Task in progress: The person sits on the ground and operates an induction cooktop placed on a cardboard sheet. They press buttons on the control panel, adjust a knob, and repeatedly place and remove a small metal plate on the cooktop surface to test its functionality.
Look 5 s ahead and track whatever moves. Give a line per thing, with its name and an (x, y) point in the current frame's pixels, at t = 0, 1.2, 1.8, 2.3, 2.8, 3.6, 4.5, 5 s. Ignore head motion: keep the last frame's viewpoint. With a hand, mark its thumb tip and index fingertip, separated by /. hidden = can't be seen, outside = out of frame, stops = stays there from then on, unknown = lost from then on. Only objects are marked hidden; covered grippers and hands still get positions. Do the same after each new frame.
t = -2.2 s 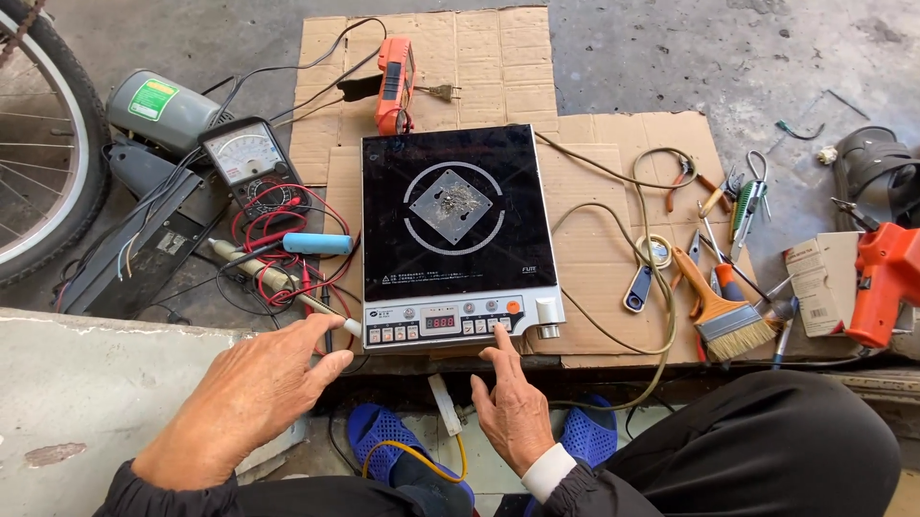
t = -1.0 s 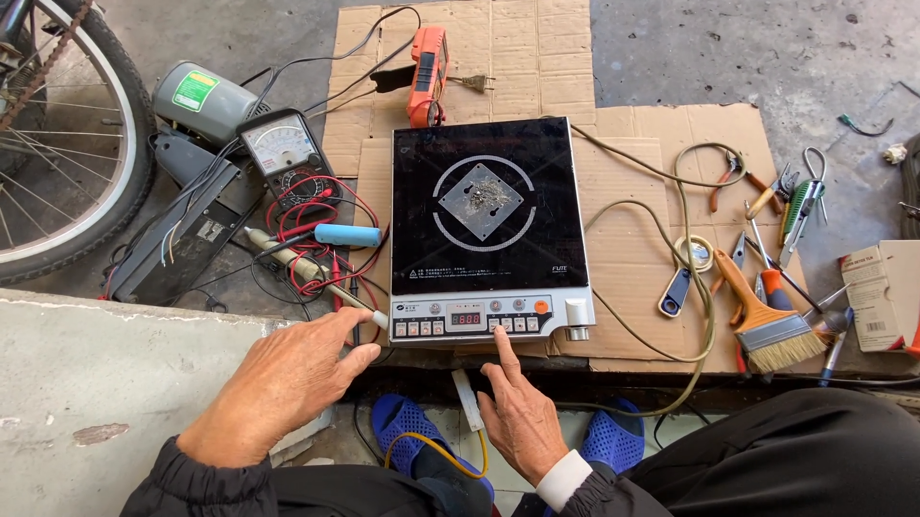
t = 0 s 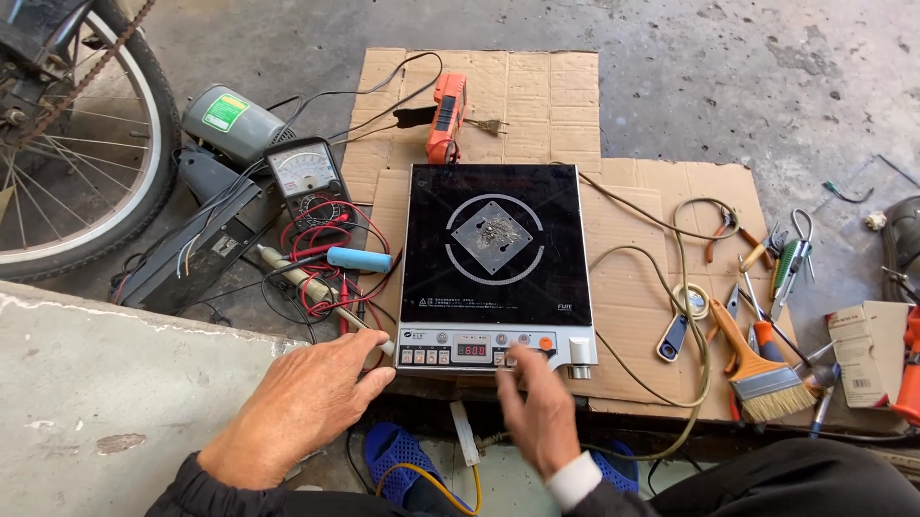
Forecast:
small square metal plate: (492, 237) (473, 254) (465, 269) (465, 268) (457, 278) (433, 304) (440, 292) (441, 289)
left hand: (386, 372)/(380, 344) (382, 365)/(374, 343) (380, 362)/(372, 347) (383, 364)/(377, 344) (381, 364)/(376, 340) (408, 323)/(403, 311) (479, 293)/(453, 245) (479, 292)/(452, 244)
right hand: (502, 376)/(508, 348) (481, 309)/(488, 269) (438, 302)/(447, 255) (433, 304)/(446, 254) (425, 310)/(438, 263) (509, 353)/(519, 300) unknown

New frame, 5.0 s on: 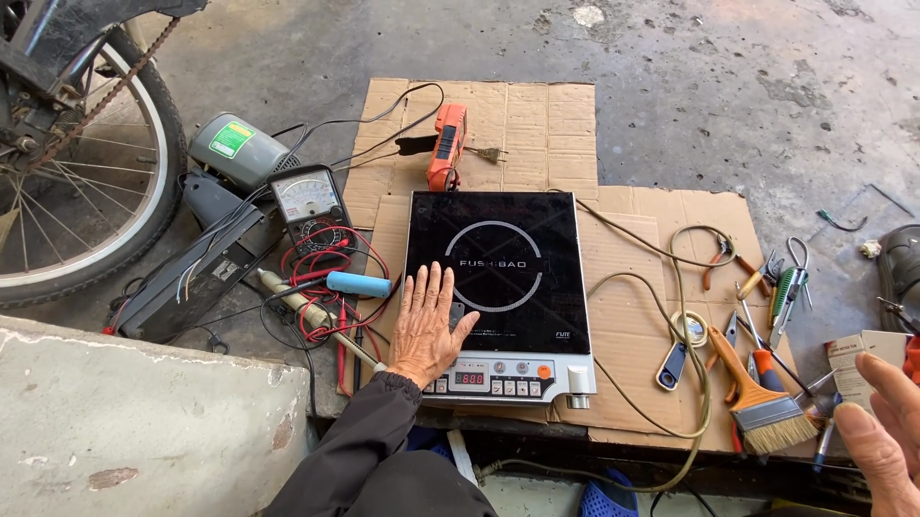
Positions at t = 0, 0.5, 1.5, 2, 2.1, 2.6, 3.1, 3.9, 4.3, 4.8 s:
small square metal plate: (437, 314) (436, 331) (452, 312) (465, 305) (455, 307) (436, 301) (434, 304) (441, 306) (448, 294) (496, 267)
left hand: (474, 317)/(449, 269) (451, 316)/(421, 273) (442, 345)/(437, 308) (453, 337)/(449, 305) (446, 341)/(439, 308) (481, 337)/(469, 294) (540, 323)/(506, 272) (435, 315)/(417, 268) (445, 322)/(438, 280) (491, 296)/(491, 258)
right hand: (836, 403)/(866, 356) (841, 423)/(867, 363) (829, 442)/(846, 380) (816, 447)/(842, 381) (815, 446)/(839, 379) (808, 448)/(831, 375) (792, 460)/(814, 386) (793, 451)/(815, 381) (794, 464)/(824, 384) (763, 450)/(787, 368)

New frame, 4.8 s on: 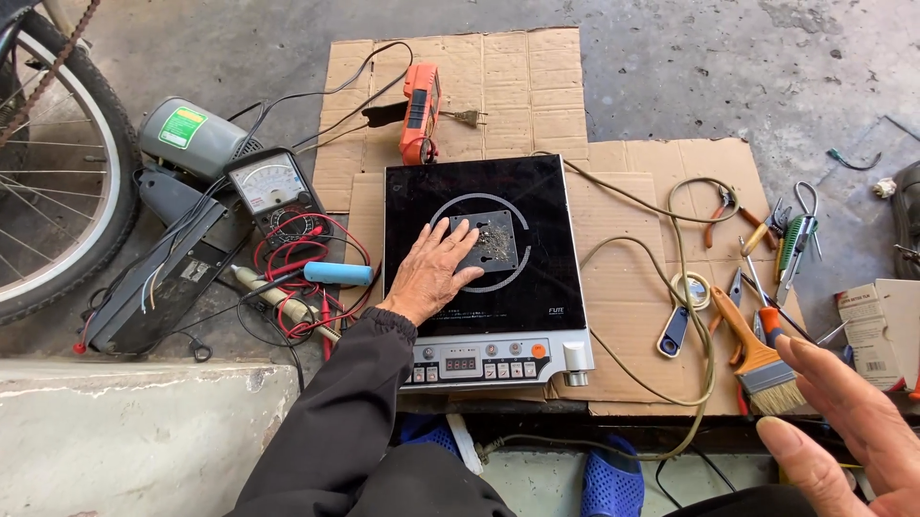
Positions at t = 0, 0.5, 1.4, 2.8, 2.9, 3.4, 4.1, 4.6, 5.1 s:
left hand: (479, 272)/(476, 231) (476, 270)/(473, 229) (444, 235)/(420, 176) (314, 386)/(320, 324) (307, 377)/(314, 324) (336, 384)/(330, 329) (377, 408)/(367, 388) (387, 394)/(379, 342) (393, 386)/(381, 352)
right hand: (771, 431)/(797, 340) (744, 420)/(771, 333) (727, 342)/(746, 288) (488, 461)/(505, 443) (487, 463)/(508, 457) (489, 463)/(509, 454) (491, 465)/(509, 456) (458, 346)/(473, 299) (453, 316)/(468, 271)

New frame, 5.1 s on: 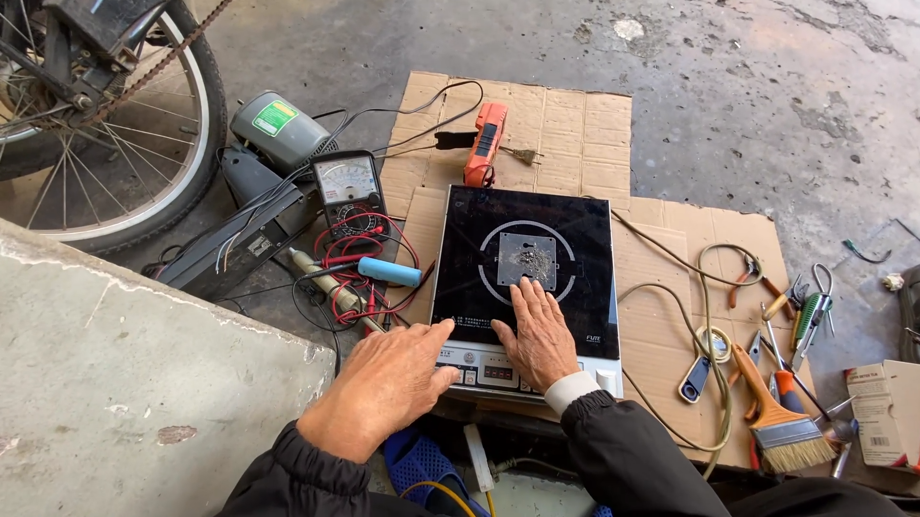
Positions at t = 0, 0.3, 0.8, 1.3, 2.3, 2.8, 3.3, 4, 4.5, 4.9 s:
left hand: (452, 370)/(442, 338) (450, 369)/(439, 341) (446, 371)/(439, 333) (441, 383)/(433, 346) (444, 386)/(440, 337) (443, 385)/(440, 334) (524, 332)/(515, 282) (534, 321)/(515, 272) stops
right hand: (493, 325)/(512, 287) (491, 326)/(511, 286) (526, 392)/(537, 356) (526, 459)/(531, 431) (524, 441)/(530, 416) (524, 439)/(532, 414) (522, 440)/(532, 412) stops

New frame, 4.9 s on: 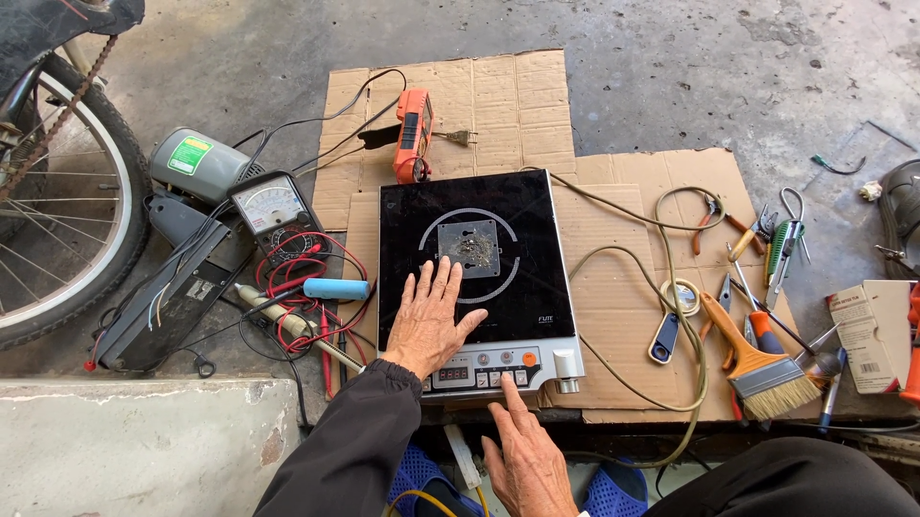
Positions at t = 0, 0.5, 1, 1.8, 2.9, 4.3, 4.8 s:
left hand: (482, 312)/(457, 265) (467, 305)/(443, 258) (365, 399)/(344, 320) (342, 404)/(332, 347) (355, 408)/(344, 360) stops
right hand: (485, 441)/(494, 408) (484, 443)/(493, 412) (485, 452)/(495, 422) (484, 449)/(490, 417) (600, 388)/(599, 393) (562, 380)/(579, 379) (560, 381)/(579, 379)

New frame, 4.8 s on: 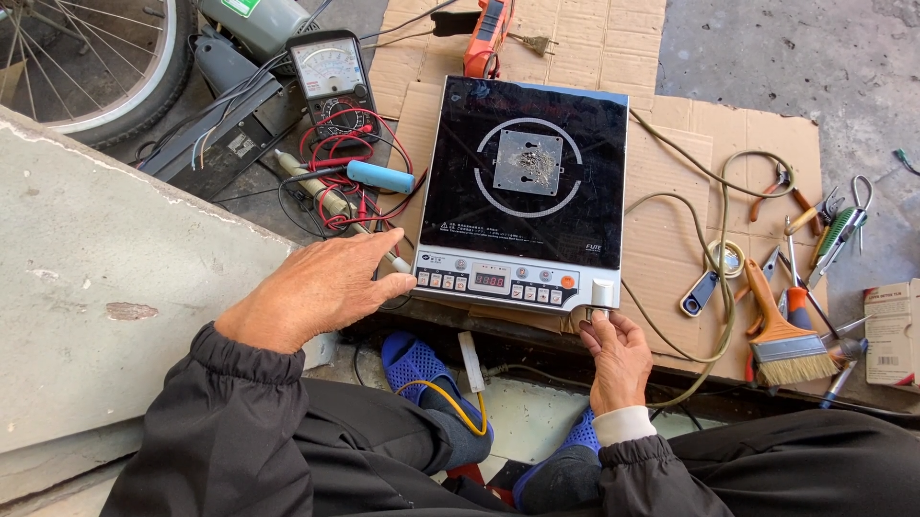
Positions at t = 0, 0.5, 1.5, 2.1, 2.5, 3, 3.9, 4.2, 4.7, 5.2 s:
left hand: (408, 280)/(400, 235) (406, 278)/(400, 234) (407, 278)/(399, 234) (409, 279)/(400, 235) (410, 281)/(398, 235) (446, 288)/(437, 264) (527, 224)/(509, 175) stops
right hand: (593, 310)/(609, 313) (592, 311)/(611, 313) (592, 310)/(609, 312) (591, 311)/(610, 312) (608, 316)/(623, 313) (799, 217)/(843, 188) (789, 53)/(818, 30) (782, 55)/(808, 33) stops

